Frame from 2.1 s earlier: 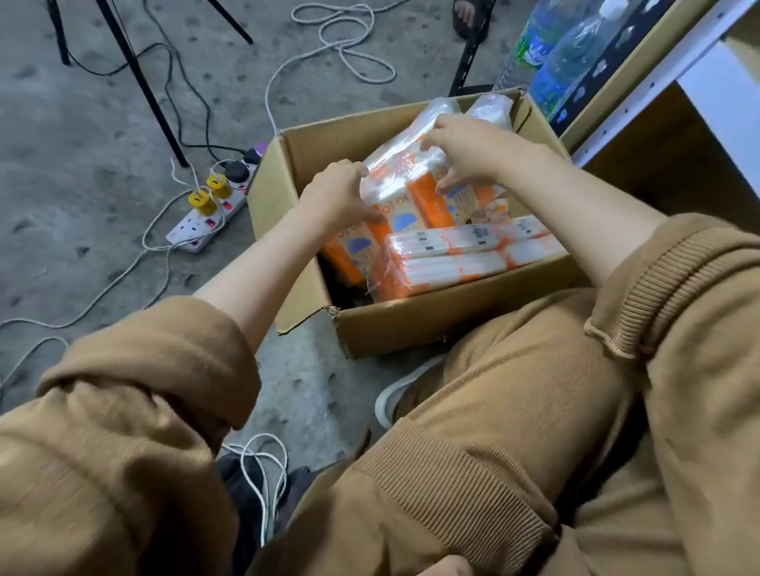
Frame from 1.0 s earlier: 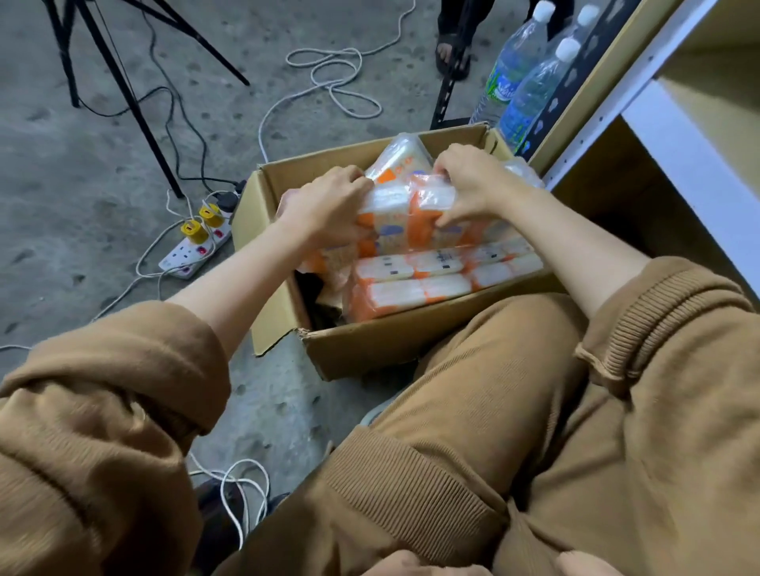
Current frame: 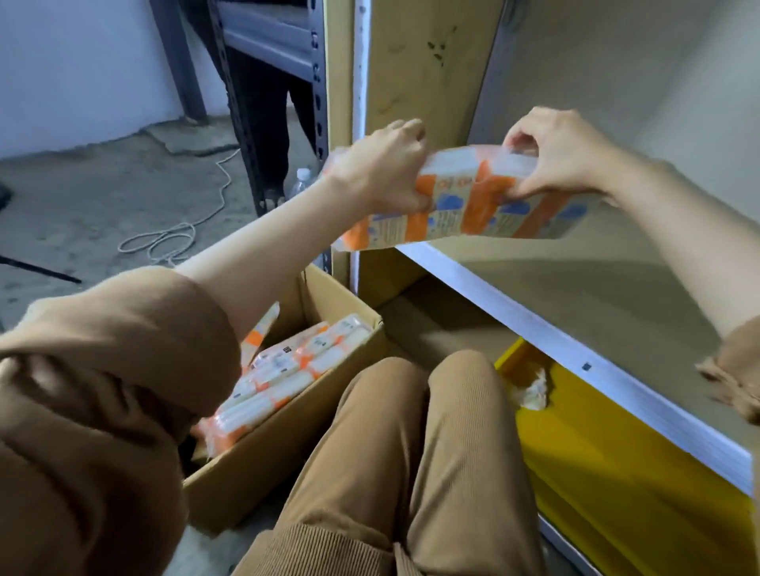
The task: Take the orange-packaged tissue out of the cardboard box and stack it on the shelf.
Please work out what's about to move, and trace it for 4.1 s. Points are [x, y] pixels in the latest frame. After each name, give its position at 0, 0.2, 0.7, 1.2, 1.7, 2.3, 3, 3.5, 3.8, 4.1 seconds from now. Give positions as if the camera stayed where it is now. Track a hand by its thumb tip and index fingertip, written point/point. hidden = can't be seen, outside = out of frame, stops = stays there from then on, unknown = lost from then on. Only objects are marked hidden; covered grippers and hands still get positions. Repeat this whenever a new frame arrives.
orange tissue multipack: [463, 200] [503, 208] [506, 224] [484, 205] [477, 186] [457, 155] [451, 159] stops
left hand: [435, 200]/[422, 155] [484, 203]/[478, 162] [489, 221]/[478, 188] [461, 182]/[452, 186] [470, 201]/[459, 179] [459, 166]/[449, 155] [453, 173]/[443, 157] [371, 255]/[372, 241] [299, 323]/[302, 307] [220, 365]/[221, 343]
right hand: [503, 196]/[505, 148] [543, 211]/[549, 167] [535, 224]/[545, 189] [525, 234]/[530, 227] [493, 240]/[503, 246] [498, 233]/[499, 246] [494, 232]/[498, 235] [393, 262]/[391, 252] [317, 305]/[314, 291] [265, 328]/[261, 312]

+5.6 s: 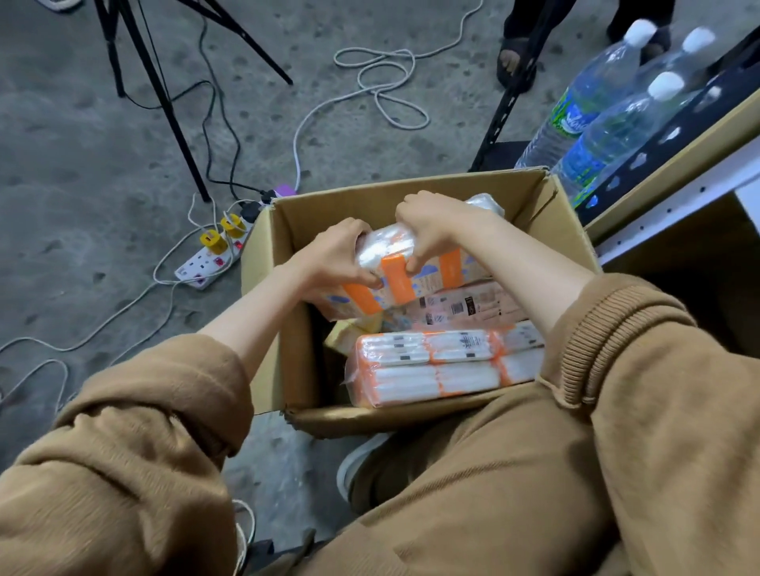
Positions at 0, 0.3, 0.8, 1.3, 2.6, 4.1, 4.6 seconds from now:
orange tissue multipack: [406, 264] [422, 252] [648, 158] outside outside outside outside
left hand: [385, 292]/[369, 245] [402, 272]/[393, 208] [661, 190]/[709, 22] unknown
right hand: [401, 276]/[406, 231] [435, 272]/[461, 226] [734, 201]/outside unknown

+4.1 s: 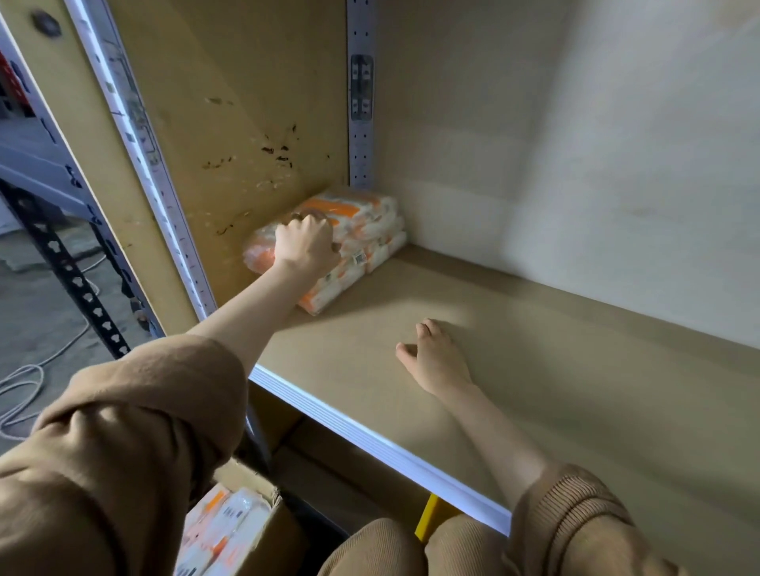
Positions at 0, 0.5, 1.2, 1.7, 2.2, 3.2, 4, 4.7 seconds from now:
orange tissue multipack: [327, 228] [340, 216] stops
orange tissue multipack: [232, 534] [232, 534] [232, 534] [232, 534] [232, 534] outside [89, 531] [363, 340]
left hand: [333, 240]/[313, 222] [348, 239]/[325, 199] [329, 240]/[312, 234] [246, 402]/[249, 371] outside/[114, 567] outside outside/[11, 501] [336, 366]/[332, 284]
right hand: [403, 343]/[419, 326] [401, 343]/[419, 330] [387, 344]/[397, 334] [280, 417]/[290, 395] [172, 561]/[169, 519] outside [93, 540]/[88, 480] [394, 329]/[380, 285]

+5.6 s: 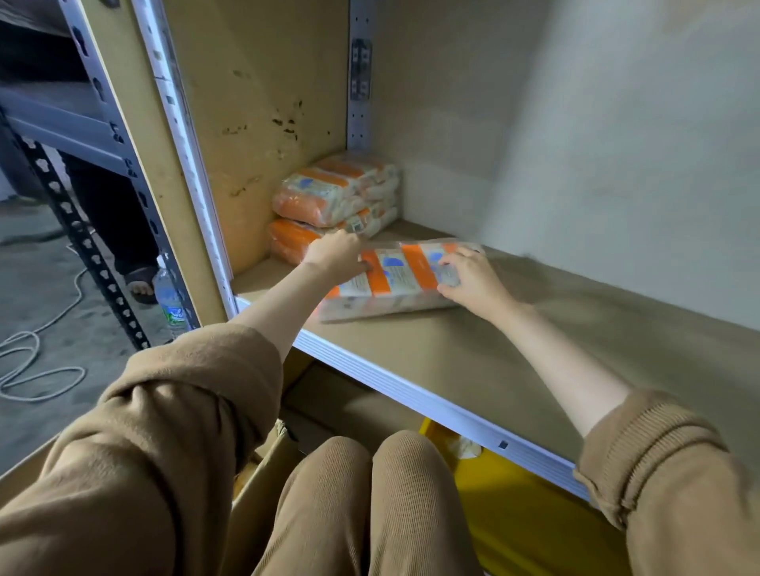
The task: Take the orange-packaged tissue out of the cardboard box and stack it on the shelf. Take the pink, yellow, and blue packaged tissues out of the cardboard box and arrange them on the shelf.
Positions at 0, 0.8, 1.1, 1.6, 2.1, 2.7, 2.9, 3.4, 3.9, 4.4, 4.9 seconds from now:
orange tissue multipack: [398, 279] [404, 261] [387, 191] [325, 152] [332, 153] stops
pink pocket tissue pack: [194, 482] [194, 482] [194, 482] [194, 482] [194, 482] [194, 482] [194, 482] [194, 482] [194, 482] [185, 502] [213, 505]
left hand: [370, 258]/[358, 245] [381, 268]/[370, 242] [372, 194]/[351, 176] [324, 152]/[305, 151] [353, 165]/[326, 164] [322, 180]/[310, 167] [284, 258]/[280, 242] [143, 487]/[140, 484] outside/[46, 574] outside outside/[14, 559]
right hand: [440, 286]/[438, 264] [392, 323]/[416, 301] [376, 312]/[400, 291] [374, 300]/[393, 281] [372, 299]/[390, 279] [357, 304]/[359, 295] [318, 327]/[321, 316] [214, 452]/[212, 422] [170, 489]/[164, 461] [167, 494]/[148, 481] [181, 468]/[162, 478]

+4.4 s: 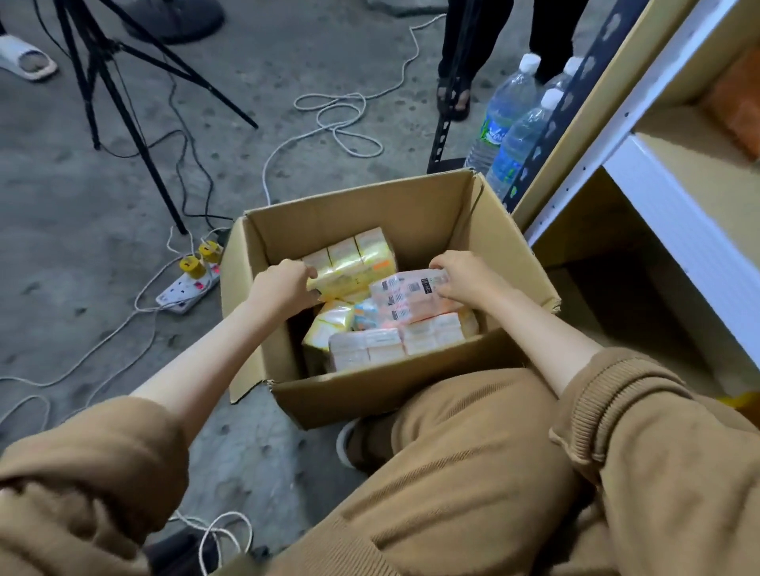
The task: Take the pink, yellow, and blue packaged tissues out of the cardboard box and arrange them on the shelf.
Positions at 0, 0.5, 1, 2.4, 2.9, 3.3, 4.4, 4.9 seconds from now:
yellow pocket tissue pack: [332, 271] [342, 248] [344, 264] [343, 277] [343, 273] [345, 274] [349, 208] [595, 211]
pink pocket tissue pack: [418, 296] [421, 291] [423, 292] [445, 291] [445, 272] [439, 287] [608, 223] outside
left hand: [316, 294]/[313, 270] [347, 283]/[330, 248] [346, 280]/[336, 262] [351, 293]/[340, 263] [355, 284]/[336, 256] [354, 295]/[339, 262] [357, 220]/[363, 193] unknown
right hand: [442, 284]/[429, 264] [444, 271]/[423, 267] [416, 271]/[427, 282] [429, 308]/[435, 301] [407, 276]/[435, 265] [420, 304]/[422, 284] [576, 208]/[577, 215] outside

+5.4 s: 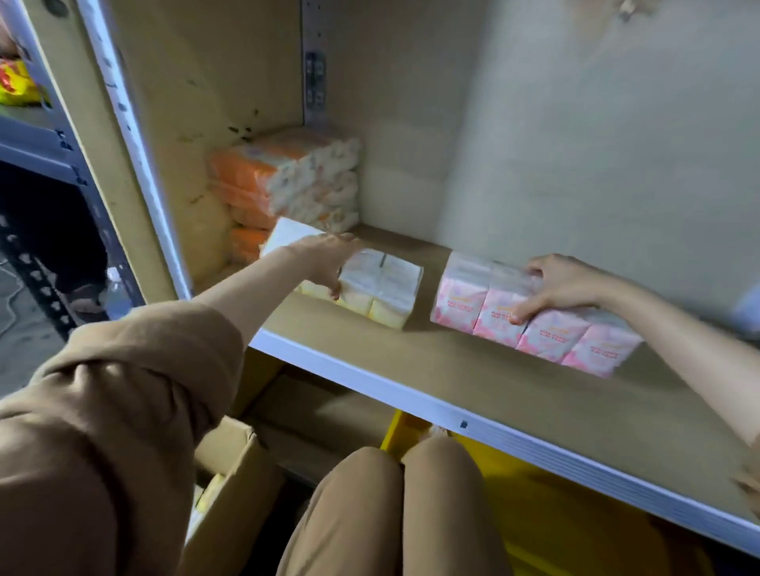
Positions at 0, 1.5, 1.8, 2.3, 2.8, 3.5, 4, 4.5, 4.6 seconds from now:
yellow pocket tissue pack: [342, 273] [382, 244] [387, 235] [386, 231] [376, 224] [376, 224] hidden hidden hidden
pink pocket tissue pack: [537, 316] [496, 266] [496, 254] [496, 249] [495, 248] hidden hidden hidden hidden
left hand: [333, 288]/[354, 243] [380, 241]/[393, 218] [384, 232]/[397, 211] [385, 231]/[398, 210] [368, 245]/[372, 233] [40, 503]/[44, 464] outside outside outside
right hand: [508, 321]/[518, 291] [493, 270]/[484, 249] [494, 258]/[486, 238] [492, 253]/[485, 233] [438, 257]/[438, 248] [142, 402]/[137, 387] [101, 511]/[96, 503] [112, 540]/[119, 539] [110, 542]/[114, 540]

